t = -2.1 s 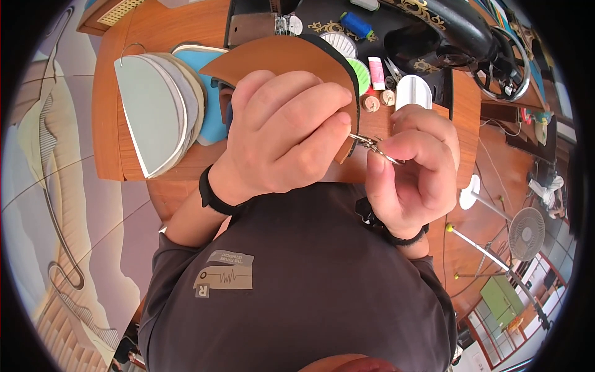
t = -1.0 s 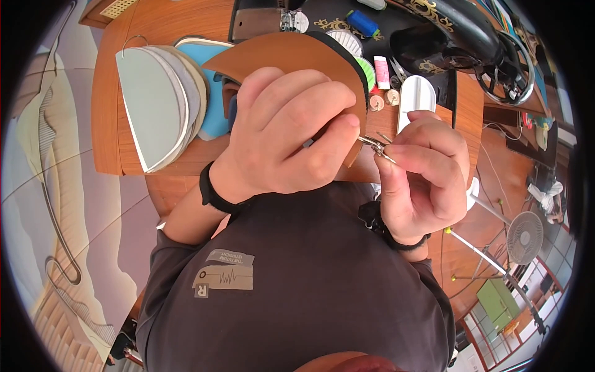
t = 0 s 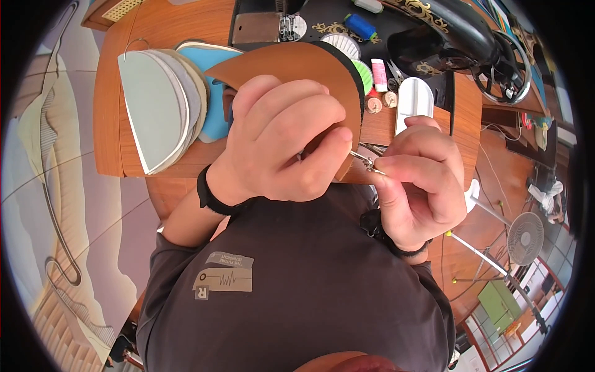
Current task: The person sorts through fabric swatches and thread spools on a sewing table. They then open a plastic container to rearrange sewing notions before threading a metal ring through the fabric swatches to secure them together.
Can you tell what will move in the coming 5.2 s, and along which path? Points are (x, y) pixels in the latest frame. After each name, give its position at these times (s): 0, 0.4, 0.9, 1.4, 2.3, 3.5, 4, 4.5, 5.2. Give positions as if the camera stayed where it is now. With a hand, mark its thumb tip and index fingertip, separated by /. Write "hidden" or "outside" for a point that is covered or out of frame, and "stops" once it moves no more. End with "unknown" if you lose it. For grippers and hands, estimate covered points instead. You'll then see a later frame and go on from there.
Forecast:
dark gray and brown swatch bundle on a metal ring: (297, 82) (299, 83) (299, 83) (297, 84) (295, 90) (284, 127) (264, 89) (361, 135) (374, 134)
left hand: (334, 131)/(349, 137) (337, 133)/(351, 139) (334, 137)/(347, 137) (331, 135)/(348, 144) (316, 133)/(320, 131) (299, 117)/(285, 58) (309, 166)/(197, 11) (128, 80)/(107, 41) (114, 65)/(123, 64)

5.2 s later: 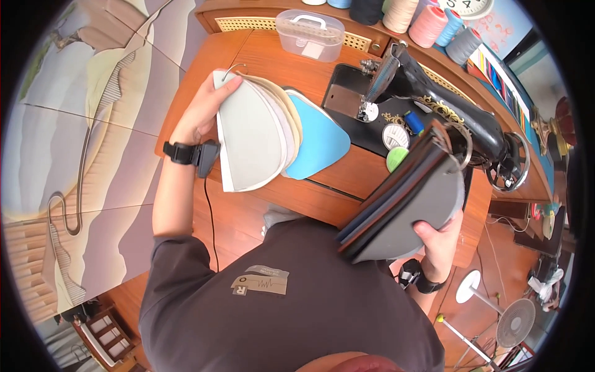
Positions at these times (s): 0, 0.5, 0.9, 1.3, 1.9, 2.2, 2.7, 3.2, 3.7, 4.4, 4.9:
dark gray and brown swatch bundle on a metal ring: (409, 203) (352, 174) (239, 162) (240, 155) (223, 76) (239, 77) stops
pale swatch bundle on a metal ring: (255, 132) (223, 150) (226, 98) (223, 93) (270, 97) stops
blue-topped stack of fabric swatches: (316, 139) (316, 139) (316, 139) (316, 139) (301, 138) (301, 141) (299, 142) (315, 148) (305, 163) (340, 138) (328, 142)
left hand: (239, 76)/(239, 79) (167, 106)/(184, 96) (187, 90)/(214, 87) (207, 107)/(204, 91) (206, 25)/(218, 30) (230, 35)/(239, 43) (209, 44)/(204, 43) (305, 179)/(289, 100) (325, 165)/(313, 104) (332, 143)/(329, 122) (322, 146)/(320, 124)
right hand: (415, 227)/(427, 188) (357, 203)/(361, 151) (238, 138)/(243, 110) (238, 126)/(241, 104) (317, 145)/(336, 110) (315, 145)/(329, 120) (303, 144)/(317, 122) (328, 166)/(337, 150) (347, 176)/(345, 160) (338, 155)/(350, 131) (341, 166)/(350, 150)

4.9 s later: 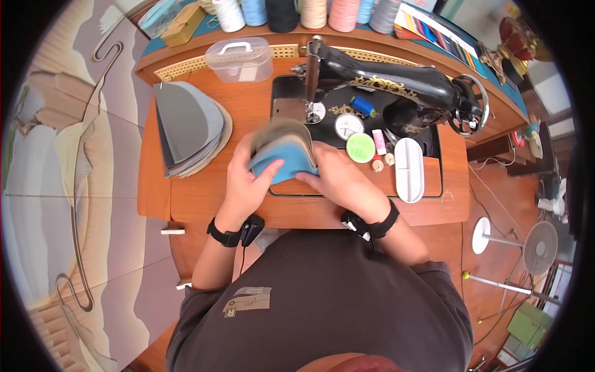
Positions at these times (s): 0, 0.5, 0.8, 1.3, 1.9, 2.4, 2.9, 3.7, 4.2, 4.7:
short piece of beige twine: hidden hidden hidden hidden (216, 21) (184, 26) (200, 90) (249, 131) (238, 143) (257, 144)
long beige twine strand from the spool: hidden hidden hidden (205, 21) (219, 21) (203, 21) (221, 69) (227, 78) (224, 85) (232, 76)
left hand: (276, 160)/(268, 141) (280, 163)/(272, 140) (264, 147)/(251, 115) (186, 32)/(190, 33) (211, 30)/(210, 30) (167, 18)/(169, 20) (187, 103)/(191, 91) (252, 136)/(254, 129) (233, 139)/(234, 133) (239, 142)/(234, 130)
right hand: (301, 173)/(305, 155) (304, 178)/(312, 168) (324, 185)/(328, 172) (389, 204)/(384, 188) (389, 203)/(383, 189) (386, 198)/(382, 183) (407, 169)/(409, 162) (400, 168)/(411, 155) (412, 167)/(414, 163) (417, 162)/(419, 159)

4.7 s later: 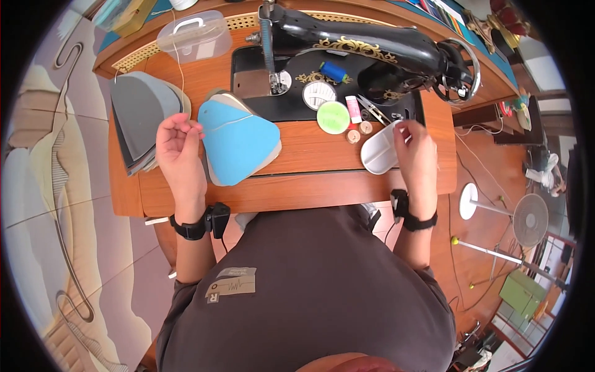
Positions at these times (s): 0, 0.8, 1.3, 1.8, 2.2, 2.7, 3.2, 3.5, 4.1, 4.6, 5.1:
metal thread snips: (375, 111) (373, 110) (368, 104) (348, 112) (224, 99) (211, 96) (212, 102) (215, 100) (213, 107) (229, 86) (305, 102)
short piece of beige twine: (214, 127) (222, 141) (224, 136) (220, 144) (217, 155) (218, 158) (215, 161) (216, 161) (217, 163) (218, 163) (240, 154)
long beige twine strand from the spool: (178, 58) (175, 72) (177, 73) (183, 80) (171, 78) (171, 76) (169, 76) (171, 74) (171, 78) (165, 71) (165, 71)
left hand: (194, 127)/(187, 115) (200, 137)/(177, 106) (196, 127)/(191, 109) (190, 125)/(191, 111) (181, 120)/(197, 115) (183, 121)/(199, 119) (183, 120)/(198, 119) (184, 120)/(199, 115) (190, 120)/(203, 117) (188, 124)/(201, 121) (232, 126)/(245, 130)
right hand: (398, 132)/(401, 128) (380, 117)/(381, 109) (375, 112)/(379, 104) (346, 125)/(342, 115) (220, 100)/(219, 111) (199, 95)/(203, 109) (201, 104)/(205, 116) (206, 102)/(210, 114) (199, 109)/(212, 119) (221, 91)/(221, 100) (315, 112)/(306, 93)

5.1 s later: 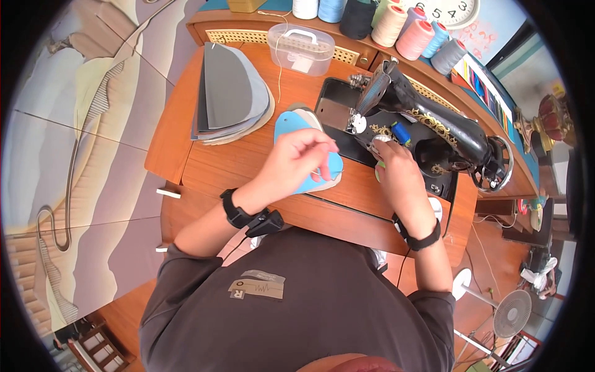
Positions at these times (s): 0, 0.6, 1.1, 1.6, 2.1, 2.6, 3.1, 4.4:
blue-topped stack of fabric swatches: (305, 151) (305, 151) (305, 151) (305, 151) (305, 151) (310, 159) (305, 164) (350, 186)
metal thread snips: (370, 149) (381, 143) stops
short piece of beige twine: (322, 171) (382, 194) (391, 218) (400, 224) (388, 232) (382, 210) (390, 236) hidden
long beige twine strand from the spool: (278, 60) (278, 60) (285, 59) (274, 62) outside hidden hidden hidden
left hand: (326, 146)/(333, 153) (312, 96)/(316, 96) (284, 50)/(282, 61) (278, 42)/(279, 51) outside (306, 143)/(298, 107) (308, 147)/(298, 131) (361, 178)/(367, 145)
right hand: (382, 162)/(381, 144) (383, 199)/(371, 196) (396, 222)/(387, 216) (403, 231)/(395, 224) (392, 236)/(384, 227) (389, 216)/(386, 207) (402, 234)/(398, 235) (397, 201)/(394, 185)

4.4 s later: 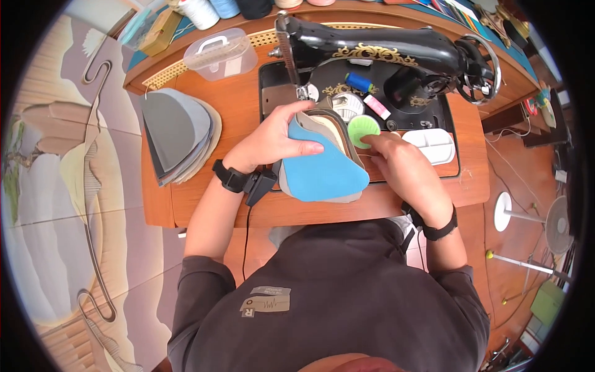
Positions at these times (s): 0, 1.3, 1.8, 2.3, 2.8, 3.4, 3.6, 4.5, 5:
blue-topped stack of fabric swatches: (322, 163) (303, 164) (308, 163) (310, 168) (309, 168) (322, 161) (323, 162) (322, 167) (319, 173)
short piece of beige twine: hidden hidden (352, 122) (357, 105) (331, 118) (337, 109) (339, 109) (345, 94) (352, 106)
left hand: (321, 152)/(320, 113) (309, 148)/(318, 111) (314, 141)/(317, 106) (321, 139)/(323, 103) (318, 134)/(322, 102) (317, 138)/(323, 94) (318, 135)/(325, 94) (316, 139)/(320, 124) (316, 142)/(323, 129)
right hand: (380, 158)/(368, 141) (339, 152)/(337, 150) (365, 117)/(360, 115) (361, 101)/(354, 93) (340, 136)/(341, 122) (335, 123)/(340, 114) (338, 123)/(340, 111) (352, 95)/(353, 92) (353, 99)/(345, 93)

